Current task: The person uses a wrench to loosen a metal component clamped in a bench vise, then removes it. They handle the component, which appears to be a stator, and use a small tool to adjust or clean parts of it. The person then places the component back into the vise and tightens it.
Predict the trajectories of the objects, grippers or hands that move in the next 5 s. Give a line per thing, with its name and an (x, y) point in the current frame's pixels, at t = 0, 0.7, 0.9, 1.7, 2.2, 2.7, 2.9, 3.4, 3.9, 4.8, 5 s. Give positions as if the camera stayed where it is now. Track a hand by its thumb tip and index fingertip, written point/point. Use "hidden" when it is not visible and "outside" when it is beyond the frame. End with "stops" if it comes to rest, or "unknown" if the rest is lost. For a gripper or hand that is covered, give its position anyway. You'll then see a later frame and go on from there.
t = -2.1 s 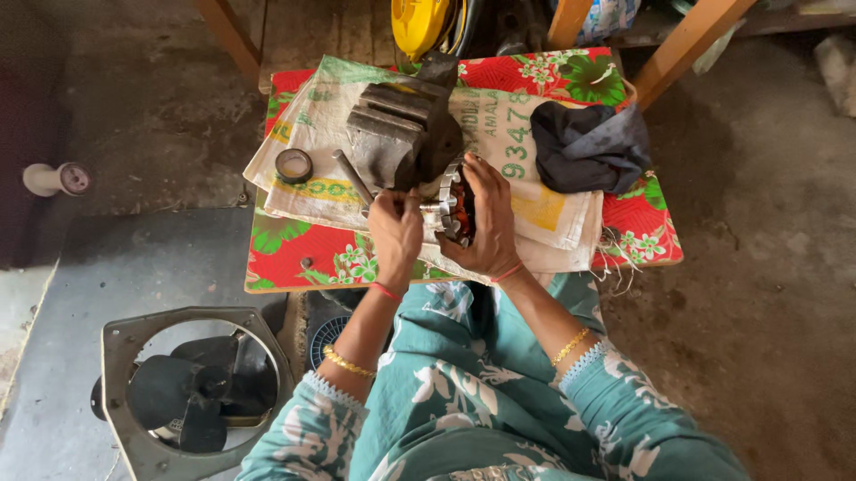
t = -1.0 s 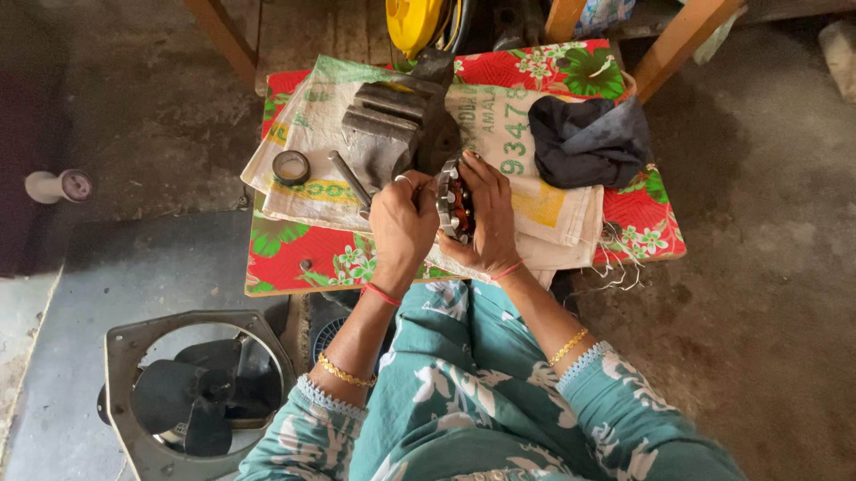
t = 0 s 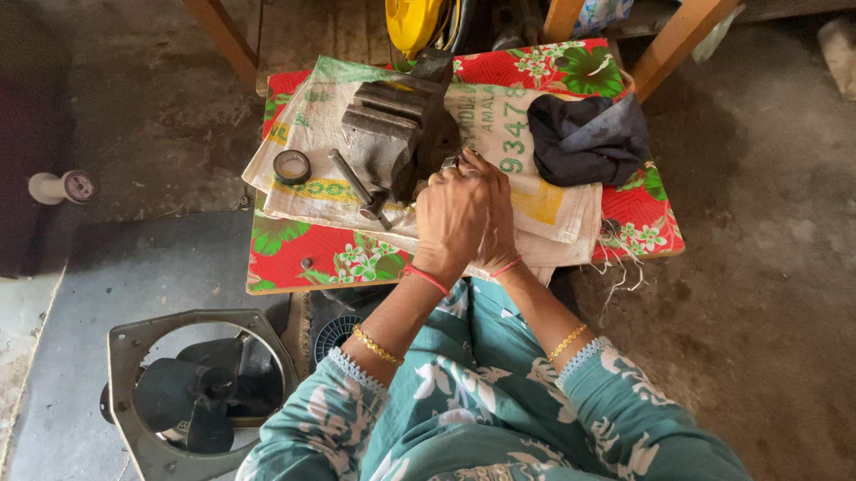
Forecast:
left hand: (474, 189)/(466, 193) (478, 216)/(468, 218) (462, 219)/(459, 221) (459, 224)/(460, 219) (421, 204)/(420, 209) (431, 195)/(428, 198) (426, 187)/(430, 182) (431, 170)/(430, 181) (443, 169)/(435, 179) (454, 153)/(477, 123) (424, 160)/(427, 143)
right hand: (442, 212)/(458, 161) (451, 201)/(468, 163) (453, 210)/(467, 162) (450, 218)/(460, 200) (426, 229)/(465, 193) (434, 222)/(467, 185) (433, 228)/(465, 183) (430, 226)/(459, 179) (430, 226)/(459, 177) (429, 227)/(450, 179) (429, 226)/(449, 179)

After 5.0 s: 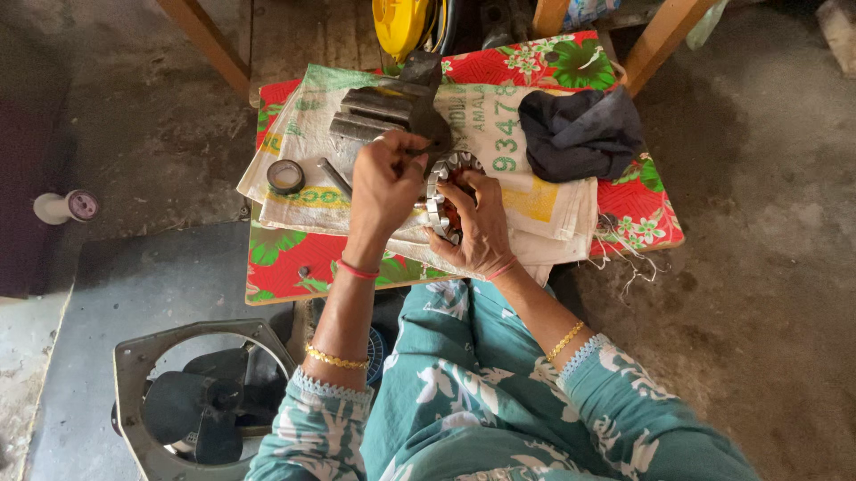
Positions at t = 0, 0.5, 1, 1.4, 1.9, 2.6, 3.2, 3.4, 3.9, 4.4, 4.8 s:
left hand: (418, 162)/(420, 146) (416, 174)/(412, 175) (426, 161)/(412, 162) (446, 170)/(432, 170) (450, 204)/(448, 199) (442, 237)/(421, 198) (431, 184)/(436, 186) (431, 186)/(435, 192) (432, 184)/(436, 192) (433, 193)/(438, 196) (464, 212)/(449, 203)
right hand: (427, 228)/(443, 181) (428, 229)/(444, 179) (430, 226)/(450, 175) (429, 228)/(451, 176) (446, 211)/(459, 172) (437, 183)/(440, 180) (431, 170)/(439, 163) (443, 174)/(448, 169) (433, 171)/(437, 158) (454, 171)/(456, 168) (463, 179)/(470, 186)

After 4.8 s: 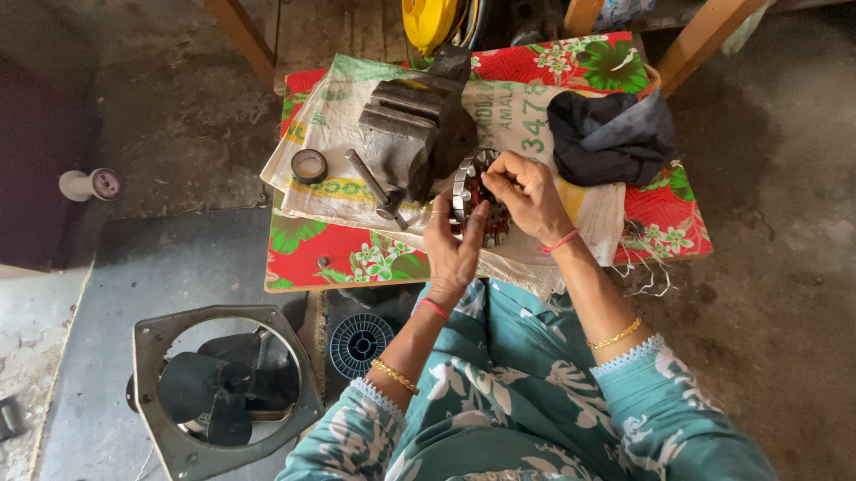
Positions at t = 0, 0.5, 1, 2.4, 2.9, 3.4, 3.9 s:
round metal stator with copper coils: (479, 199) (478, 196) (481, 170) (514, 158) (516, 165) (514, 166) (491, 160)
left hand: (483, 211)/(467, 200) (483, 218)/(469, 191) (462, 206)/(449, 169) (482, 214)/(482, 186) (485, 208)/(485, 184) (481, 209)/(481, 185) (462, 200)/(492, 194)
right hand: (483, 177)/(490, 185) (504, 263)/(510, 261) (583, 144)/(552, 170) (576, 133)/(518, 83) (581, 152)/(527, 80) (580, 153)/(525, 87) (545, 125)/(521, 89)

